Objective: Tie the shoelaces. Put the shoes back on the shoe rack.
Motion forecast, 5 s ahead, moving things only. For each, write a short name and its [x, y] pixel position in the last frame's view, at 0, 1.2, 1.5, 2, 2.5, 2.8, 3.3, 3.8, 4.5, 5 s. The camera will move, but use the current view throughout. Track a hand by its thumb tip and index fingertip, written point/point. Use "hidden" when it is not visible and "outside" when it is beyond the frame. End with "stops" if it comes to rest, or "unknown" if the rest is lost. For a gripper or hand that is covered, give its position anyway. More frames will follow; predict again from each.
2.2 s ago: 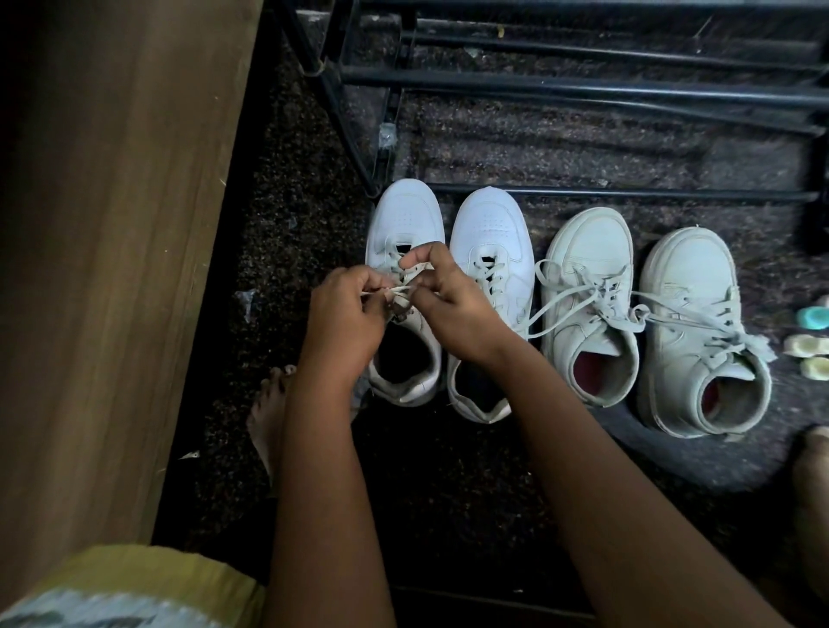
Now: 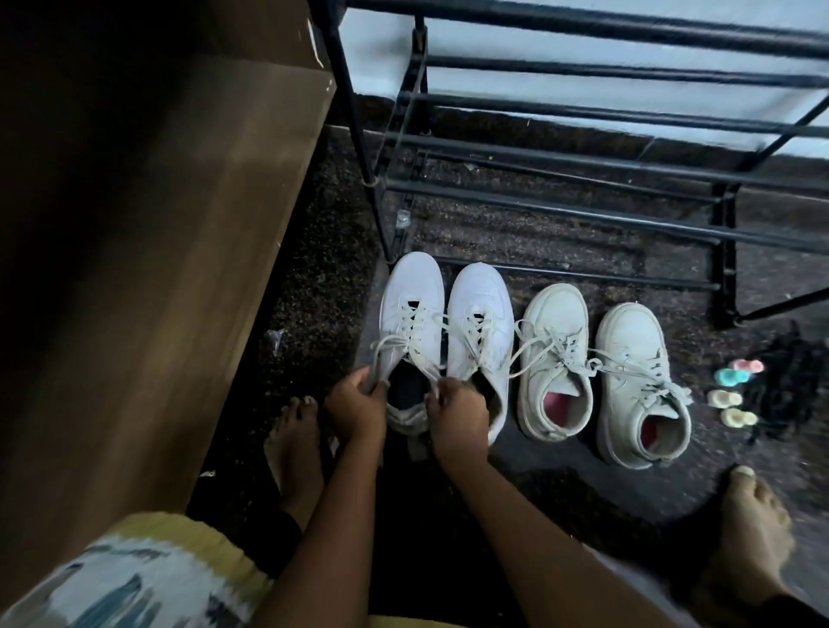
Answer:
white sneaker with dark insole: [409, 339] [422, 325] [428, 297] [450, 46] outside outside outside outside outside outside
white sneaker with dark insole: [481, 343] [481, 343] [481, 343] [481, 343] [481, 343] [481, 343] [481, 343] [481, 343] [483, 356] [482, 363]
right hand: [429, 390]/[437, 386] [459, 426]/[465, 414] [493, 473]/[509, 470] unknown

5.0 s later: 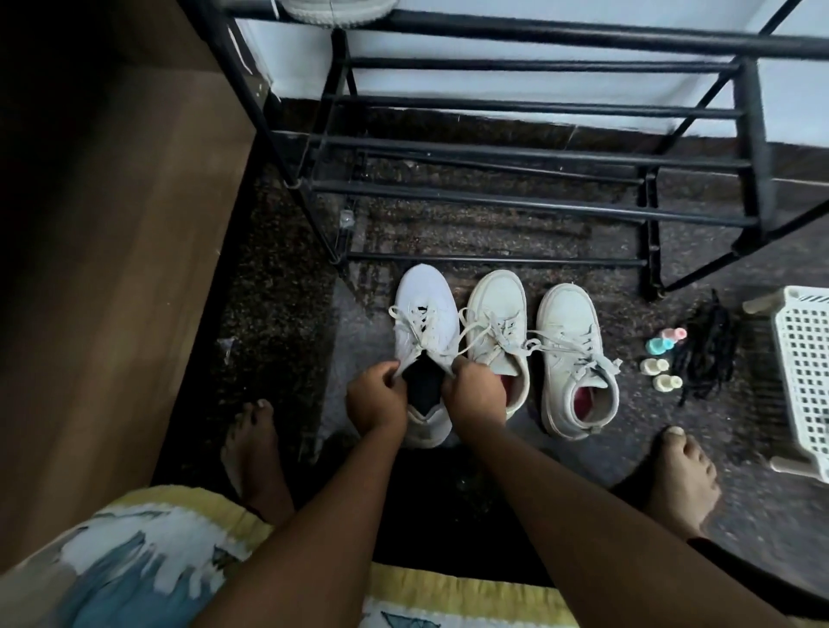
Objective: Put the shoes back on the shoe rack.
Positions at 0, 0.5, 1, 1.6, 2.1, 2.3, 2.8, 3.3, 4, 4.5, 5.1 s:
white sneaker with dark insole: [425, 352] [470, 309] hidden outside outside outside outside stops
cream sneaker with pink insole: [497, 337] [497, 337] [497, 337] [497, 337] [497, 337] [497, 337] [497, 337] [496, 342] [525, 366] [716, 170] outside
left hand: [400, 379]/[397, 365] [405, 356]/[406, 316] [651, 16]/outside outside outside outside [497, 315]/[499, 308] [486, 376]/[478, 371] [525, 399]/[519, 399] outside outside
right hand: [457, 376]/[456, 374] [521, 349]/[522, 355] outside outside outside outside [561, 293]/[554, 305] [519, 378]/[524, 383] [582, 408]/[586, 426] outside outside

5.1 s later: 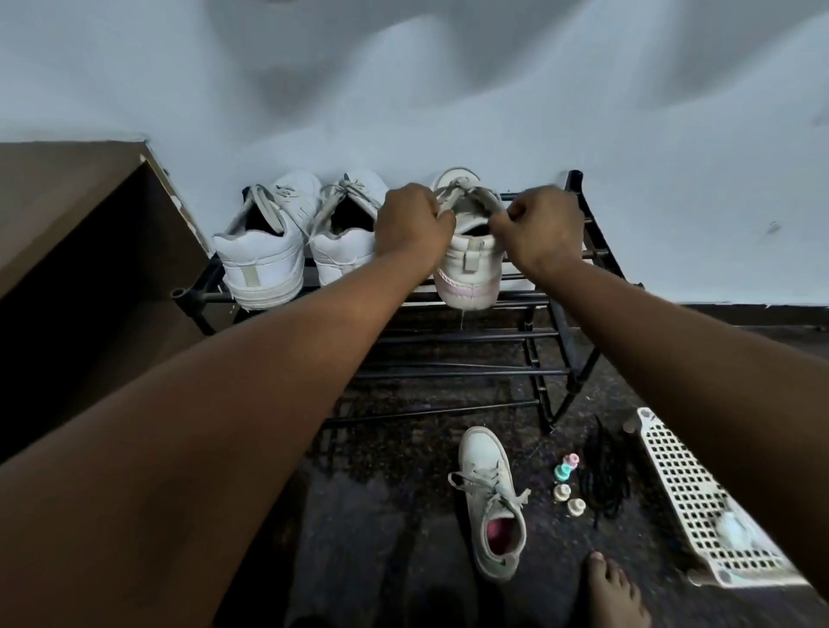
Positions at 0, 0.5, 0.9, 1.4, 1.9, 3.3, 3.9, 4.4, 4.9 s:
cream sneaker with pink insole: [466, 240] [464, 234] [463, 223] stops
cream sneaker with pink insole: [491, 502] [491, 502] [491, 502] [489, 492] [489, 503] [570, 221] [549, 229] stops
left hand: [445, 213]/[440, 223] [447, 202]/[442, 219] [450, 313]/[452, 314] [488, 530]/[473, 524] [481, 540]/[478, 536] [549, 191]/[532, 211] [532, 199]/[524, 209] [524, 189]/[517, 191] [518, 191]/[511, 192]
right hand: [499, 219]/[511, 239] [485, 193]/[510, 221] [521, 327]/[512, 349] [519, 523]/[533, 521] [517, 536]/[525, 544] [614, 182]/[609, 203] [584, 191]/[583, 208] [574, 199]/[579, 219] [589, 199]/[592, 233]

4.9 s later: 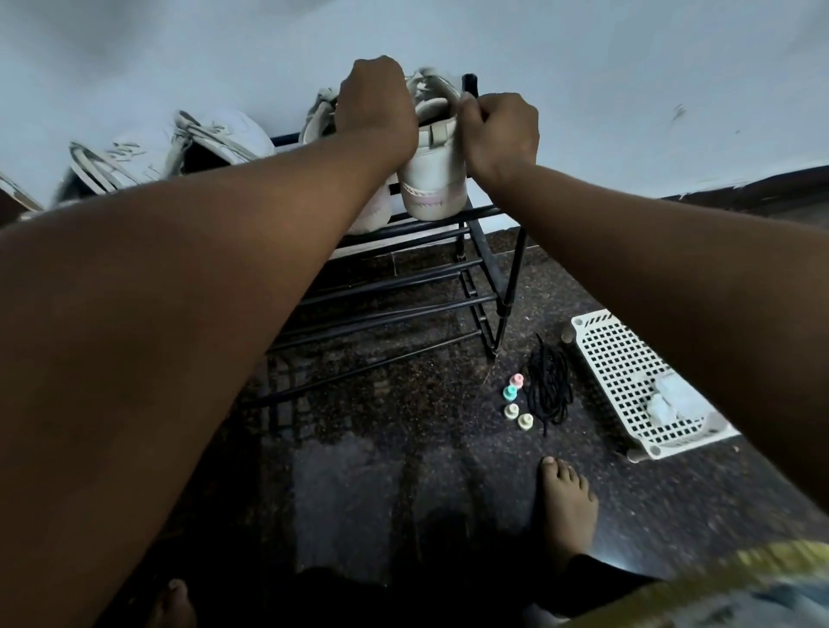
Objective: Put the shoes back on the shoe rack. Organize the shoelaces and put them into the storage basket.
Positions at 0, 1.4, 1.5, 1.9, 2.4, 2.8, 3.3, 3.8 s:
black shoelaces: [548, 385] [548, 385] [548, 385] [548, 376] [544, 378] [563, 372] [517, 342] [404, 366]
left hand: [391, 101]/[386, 104] [483, 431]/[489, 426] [485, 432]/[490, 428] [494, 434]/[499, 430] [488, 437]/[493, 430] [478, 420]/[493, 405] [462, 382]/[464, 316] [398, 381]/[410, 351]
right hand: [472, 99]/[478, 138] [548, 394]/[543, 397] [542, 396]/[539, 400] [540, 401]/[542, 405] [548, 380]/[557, 388] [593, 320]/[594, 317] [506, 260]/[492, 260] [354, 320]/[335, 291]

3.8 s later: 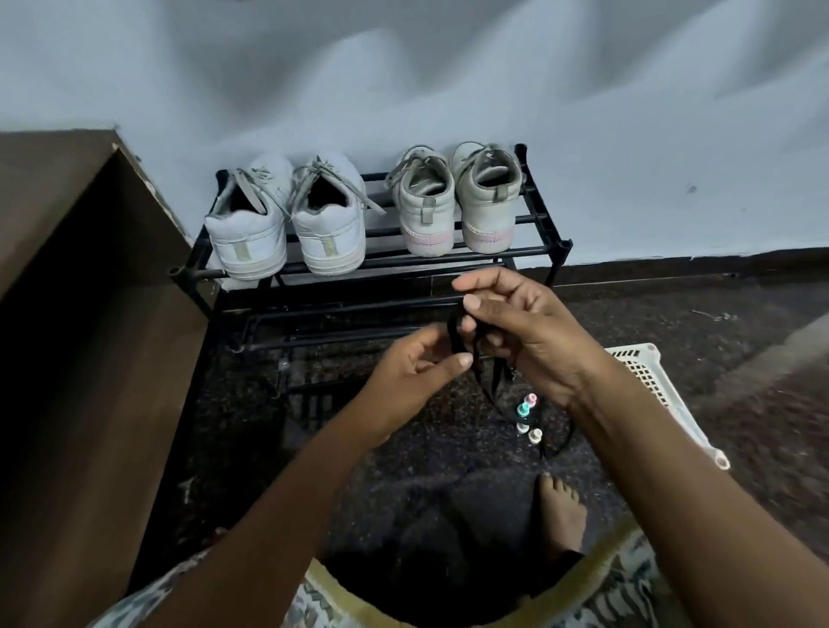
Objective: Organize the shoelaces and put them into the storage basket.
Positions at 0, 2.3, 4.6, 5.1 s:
black shoelaces: [477, 343] hidden [375, 325] [325, 326]

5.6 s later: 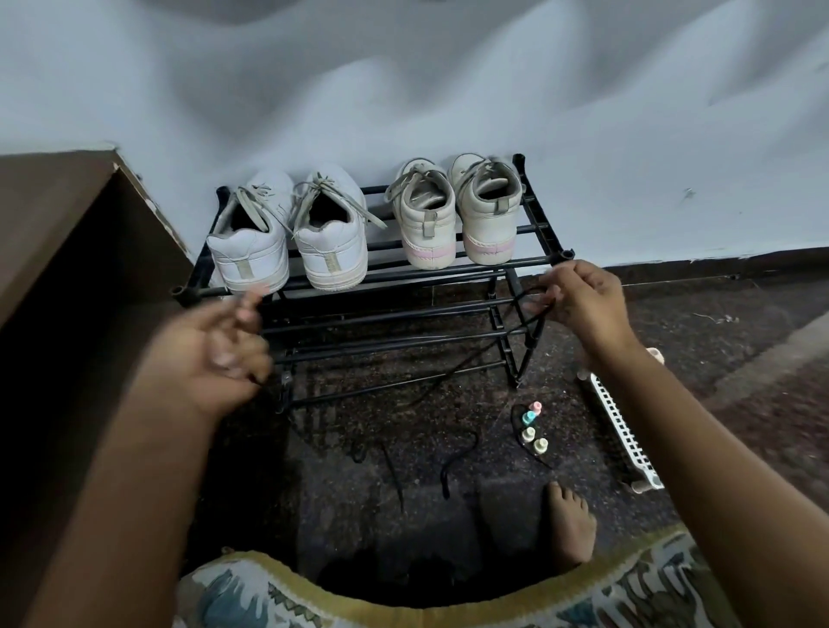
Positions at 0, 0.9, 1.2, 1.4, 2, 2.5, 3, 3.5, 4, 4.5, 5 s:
black shoelaces: [466, 356] [490, 393] [458, 369] [456, 377] [464, 380] [434, 418] [436, 394] [454, 369] [443, 349] [441, 347] [424, 342]
left hand: [269, 313]/[290, 306] [449, 373]/[494, 424] [466, 389]/[455, 360] [464, 398]/[466, 380] [429, 361]/[436, 397] [449, 386]/[457, 402] [433, 387]/[455, 410] [419, 388]/[443, 384] [382, 358]/[390, 355] [374, 355]/[390, 346] [312, 335]/[316, 327]
right hand: [547, 276]/[541, 285] [492, 316]/[491, 294] [466, 342]/[470, 324] [456, 351]/[464, 333] [480, 334]/[488, 318] [428, 394]/[409, 398] [450, 375]/[447, 378] [468, 350]/[472, 357] [471, 340]/[481, 351] [475, 345]/[482, 353] [518, 352]/[518, 362]

